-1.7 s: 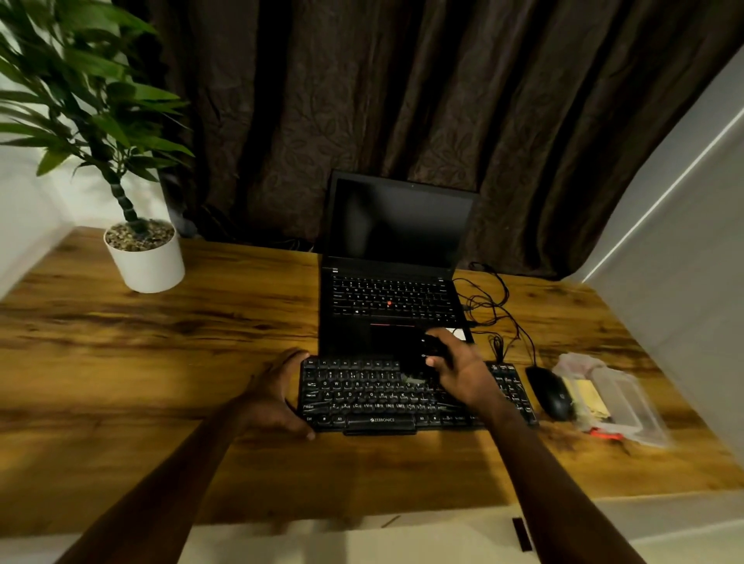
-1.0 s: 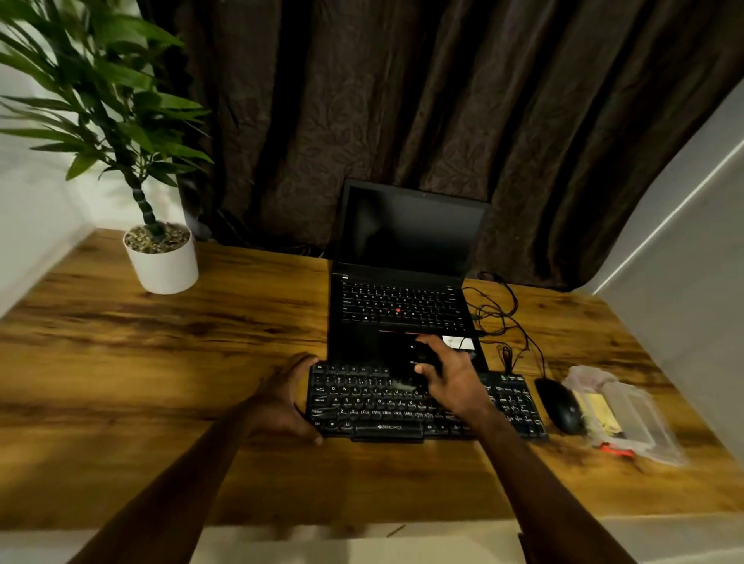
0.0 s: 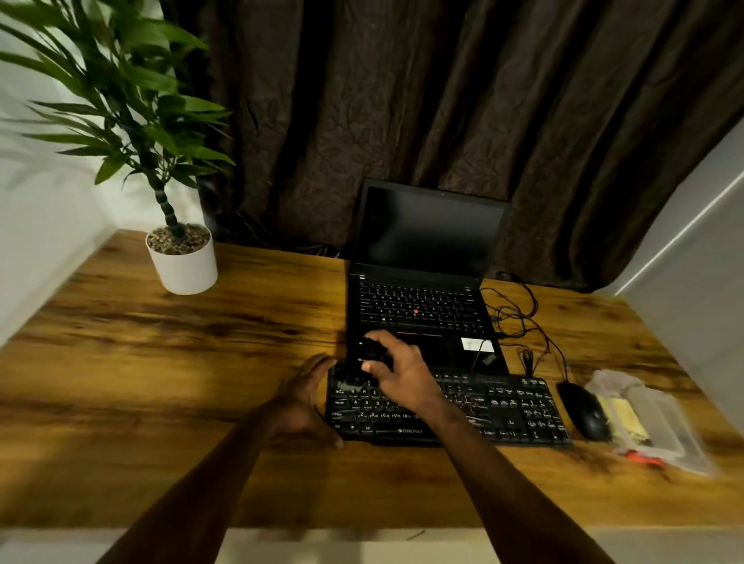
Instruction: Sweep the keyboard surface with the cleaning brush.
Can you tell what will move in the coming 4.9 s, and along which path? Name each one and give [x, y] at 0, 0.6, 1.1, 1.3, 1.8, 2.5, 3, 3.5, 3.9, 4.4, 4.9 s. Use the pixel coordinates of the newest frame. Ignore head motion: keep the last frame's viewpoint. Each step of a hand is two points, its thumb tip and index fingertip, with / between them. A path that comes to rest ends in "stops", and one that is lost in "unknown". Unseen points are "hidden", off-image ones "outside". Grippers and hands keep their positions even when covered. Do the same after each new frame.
black cleaning brush: [362, 361] [352, 363] [346, 368] [367, 368] [368, 366] [398, 370] [397, 368] [394, 370] [414, 371] [449, 372] [456, 376]
right hand: [369, 364]/[363, 339] [358, 367]/[351, 342] [354, 370]/[347, 349] [371, 370]/[364, 343] [371, 372]/[364, 349] [400, 376]/[395, 351] [402, 373]/[398, 347] [399, 374]/[393, 349] [419, 378]/[417, 355] [456, 381]/[449, 356] [461, 383]/[456, 356]

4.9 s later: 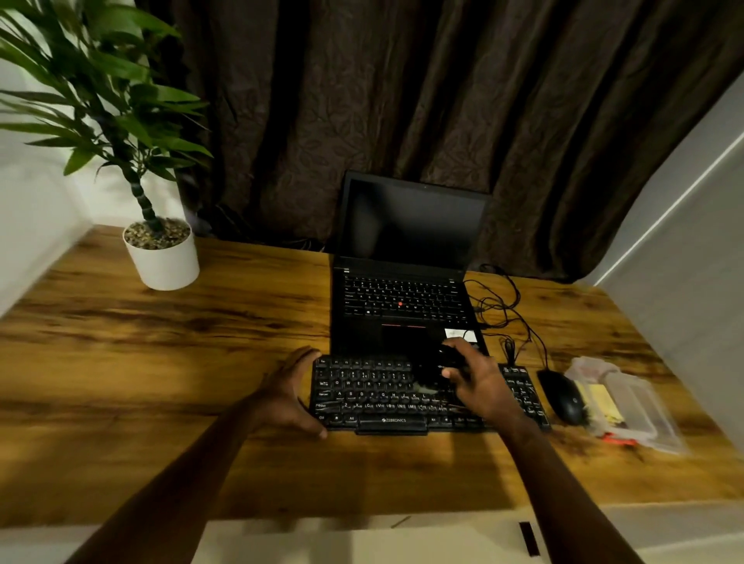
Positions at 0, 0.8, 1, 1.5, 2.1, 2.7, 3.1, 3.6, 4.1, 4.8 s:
black cleaning brush: [438, 365] [440, 364] [444, 363] [441, 361] [452, 361] [455, 362] [480, 372] [486, 377] [478, 375] [449, 376]
right hand: [443, 372]/[438, 346] [448, 370]/[443, 346] [452, 370]/[447, 344] [448, 368]/[442, 342] [462, 371]/[453, 344] [467, 372]/[460, 349] [490, 380]/[481, 352] [494, 383]/[486, 355] [492, 384]/[479, 353] [455, 385]/[444, 358]

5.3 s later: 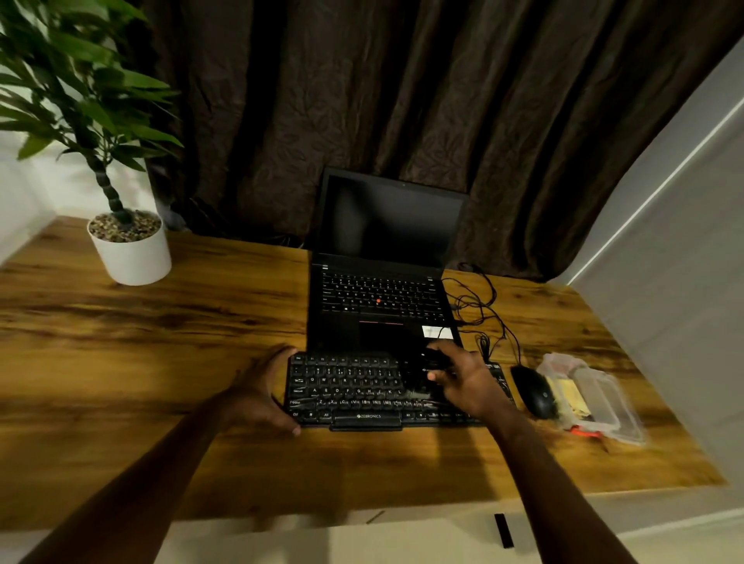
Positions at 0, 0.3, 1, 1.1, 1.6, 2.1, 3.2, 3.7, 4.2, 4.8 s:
black cleaning brush: [423, 369] [389, 367] [379, 367] [394, 368] [374, 368] [358, 370] [326, 366] [311, 368] [308, 368] [299, 361]
right hand: [432, 376]/[420, 351] [395, 373]/[387, 349] [383, 371]/[375, 346] [399, 372]/[390, 348] [378, 373]/[371, 343] [364, 371]/[356, 345] [328, 372]/[320, 346] [308, 374]/[302, 349] [307, 374]/[304, 348] [302, 366]/[297, 344]

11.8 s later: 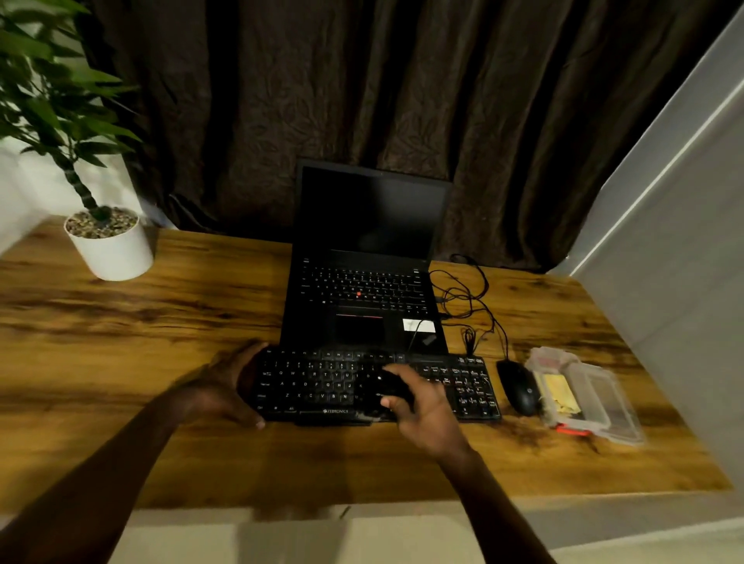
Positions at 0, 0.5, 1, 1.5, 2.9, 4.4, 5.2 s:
black cleaning brush: [382, 391] [373, 387] [368, 386] [328, 388] [344, 383] [453, 386] [452, 394]
right hand: [386, 397]/[381, 367] [376, 393]/[370, 365] [369, 391]/[364, 365] [334, 395]/[326, 368] [352, 393]/[344, 363] [455, 390]/[451, 365] [459, 402]/[453, 373]

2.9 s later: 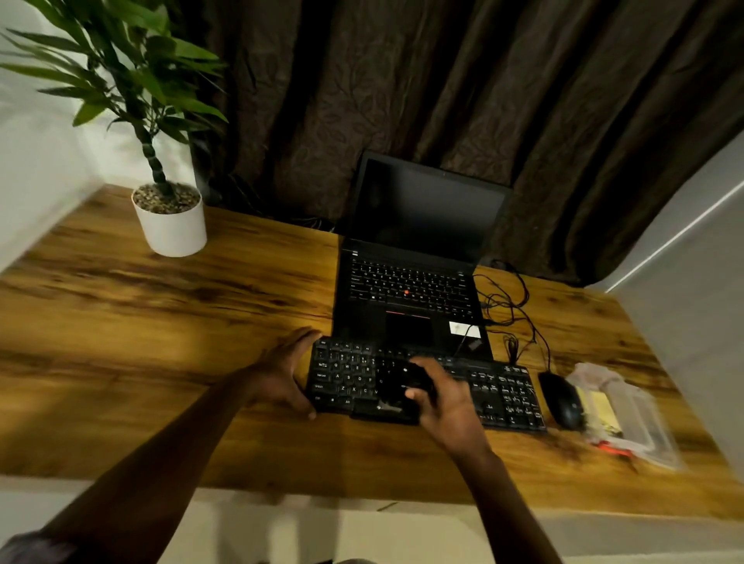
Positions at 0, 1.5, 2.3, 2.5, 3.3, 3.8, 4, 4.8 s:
black cleaning brush: [406, 383] [511, 396] [509, 403] [532, 407] [490, 389] [488, 380] [500, 376] [494, 368]
left hand: [314, 421]/[321, 331] [437, 420]/[419, 397] [424, 423]/[419, 401] stops
right hand: [412, 392]/[406, 363] [513, 400]/[510, 375] [514, 411]/[515, 383] [541, 418]/[545, 389] [499, 398]/[498, 376] [500, 388]/[496, 362] [510, 386]/[506, 355] [505, 382]/[499, 352]

